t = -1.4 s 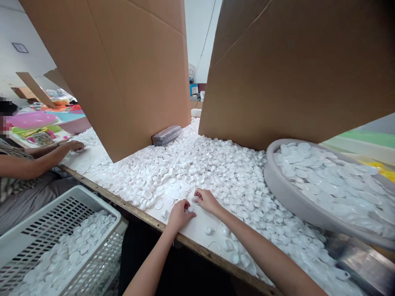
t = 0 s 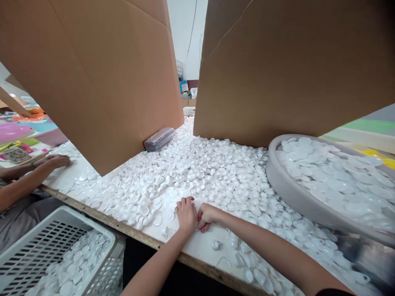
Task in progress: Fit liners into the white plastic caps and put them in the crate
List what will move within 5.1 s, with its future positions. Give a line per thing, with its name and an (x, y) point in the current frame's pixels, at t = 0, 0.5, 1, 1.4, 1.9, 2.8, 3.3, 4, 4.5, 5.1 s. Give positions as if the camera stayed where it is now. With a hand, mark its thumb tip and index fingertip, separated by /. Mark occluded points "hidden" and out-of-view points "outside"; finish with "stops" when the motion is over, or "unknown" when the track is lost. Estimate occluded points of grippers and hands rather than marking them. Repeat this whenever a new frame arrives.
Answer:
white plastic cap: hidden hidden hidden (200, 209) (192, 219) (194, 216) hidden hidden hidden hidden
left hand: (192, 204)/(192, 200) (94, 233)/(94, 231) (192, 203)/(193, 196) (199, 213)/(198, 207) (196, 226)/(195, 210) (196, 227)/(196, 211) (196, 209)/(196, 206) (175, 215)/(176, 219) (147, 221)/(146, 217) (202, 219)/(201, 212)
right hand: (200, 230)/(199, 226) (195, 217)/(192, 212) (204, 224)/(203, 223) (219, 229)/(214, 222) (198, 214)/(198, 212) (198, 222)/(197, 218) (201, 229)/(200, 225) (187, 230)/(183, 230) (185, 215)/(182, 212) (220, 224)/(217, 217)

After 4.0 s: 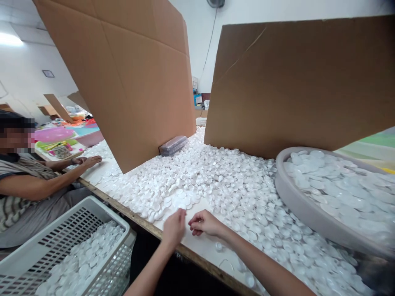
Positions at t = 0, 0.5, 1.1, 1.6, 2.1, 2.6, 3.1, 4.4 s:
round white liner: hidden hidden (222, 227) (209, 219) hidden hidden hidden hidden
left hand: (183, 211)/(184, 215) (160, 213)/(159, 209) (208, 220)/(208, 214) (209, 225)/(206, 212) (207, 210)/(206, 208) (210, 212)/(209, 210) (99, 229)/(90, 231) (204, 224)/(204, 218)
right hand: (193, 226)/(190, 226) (192, 214)/(190, 211) (225, 226)/(222, 220) (210, 219)/(209, 217) (211, 232)/(211, 229) (213, 233)/(214, 232) (186, 232)/(182, 225) (218, 222)/(213, 222)

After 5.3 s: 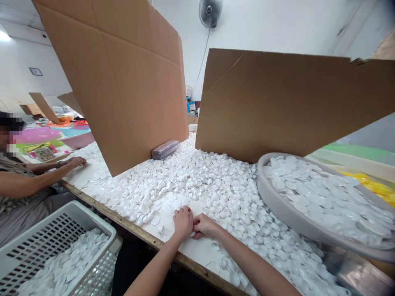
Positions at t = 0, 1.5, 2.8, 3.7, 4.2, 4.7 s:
white plastic cap: hidden hidden (190, 219) (155, 218) (132, 217) hidden
left hand: (191, 212)/(189, 212) (160, 211)/(161, 207) (193, 219)/(193, 215) (194, 208)/(195, 206) (129, 216)/(130, 216) (194, 208)/(194, 204)
right hand: (192, 231)/(191, 228) (187, 217)/(185, 212) (193, 226)/(195, 222) (198, 230)/(201, 230) (179, 223)/(174, 216) (193, 236)/(191, 233)

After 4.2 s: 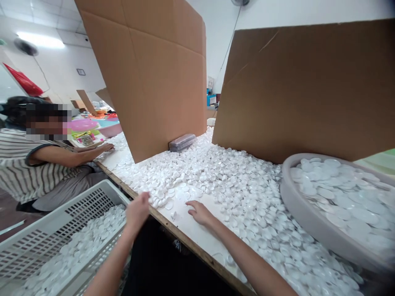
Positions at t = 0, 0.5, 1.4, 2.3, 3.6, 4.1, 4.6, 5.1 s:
left hand: (146, 198)/(147, 198) (205, 201)/(206, 197) (209, 216)/(206, 203) (207, 203)/(209, 200) (159, 198)/(159, 190) (202, 192)/(204, 186) (204, 198)/(205, 191) (204, 216)/(204, 206)
right hand: (190, 212)/(186, 205) (202, 227)/(201, 224) (207, 208)/(208, 207) (211, 225)/(212, 220) (188, 215)/(180, 207) (214, 231)/(209, 222) unknown

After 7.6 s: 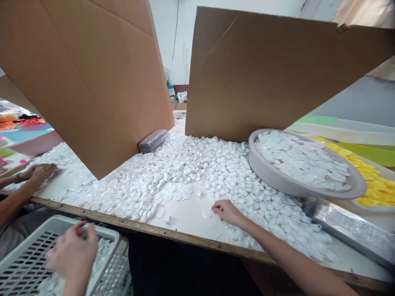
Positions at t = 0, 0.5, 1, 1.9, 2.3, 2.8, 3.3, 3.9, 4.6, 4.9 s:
round white liner: (207, 213) (211, 214) (197, 206) hidden hidden hidden hidden hidden hidden hidden
white plastic cap: hidden hidden hidden hidden hidden hidden hidden (161, 177) (191, 202) (194, 207)
right hand: (213, 205)/(212, 208) (212, 216)/(209, 211) (198, 203)/(197, 202) (204, 210)/(204, 211) (203, 210)/(205, 210) (190, 206)/(189, 206) (195, 200)/(195, 198) (207, 210)/(202, 206) (195, 204)/(194, 202) (195, 207)/(197, 205)

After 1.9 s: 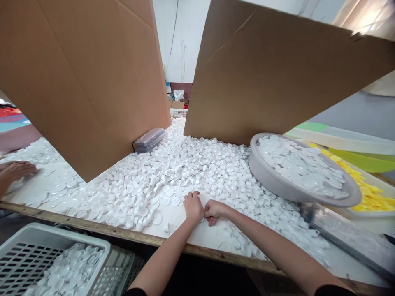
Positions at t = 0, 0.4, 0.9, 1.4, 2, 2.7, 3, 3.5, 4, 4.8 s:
white plastic cap: hidden hidden hidden hidden (159, 182) (191, 209) (194, 214) (194, 213) (193, 211) (199, 254)
round white liner: hidden hidden hidden hidden hidden (195, 212) (196, 216) hidden hidden (199, 254)
left hand: (198, 198)/(198, 194) (200, 197)/(199, 195) (108, 227)/(112, 226) (146, 196)/(146, 194) (160, 192)/(160, 187) (195, 218)/(193, 205) (193, 203)/(194, 199) (194, 196)/(195, 195) (188, 201)/(196, 207) (201, 232)/(201, 247)
right hand: (205, 217)/(205, 218) (204, 217)/(205, 217) (191, 214)/(189, 213) (195, 206)/(194, 203) (208, 217)/(203, 212) (195, 210)/(195, 208) (195, 213)/(197, 211) (196, 215)/(199, 213) (199, 213)/(197, 209) (203, 257)/(207, 254)

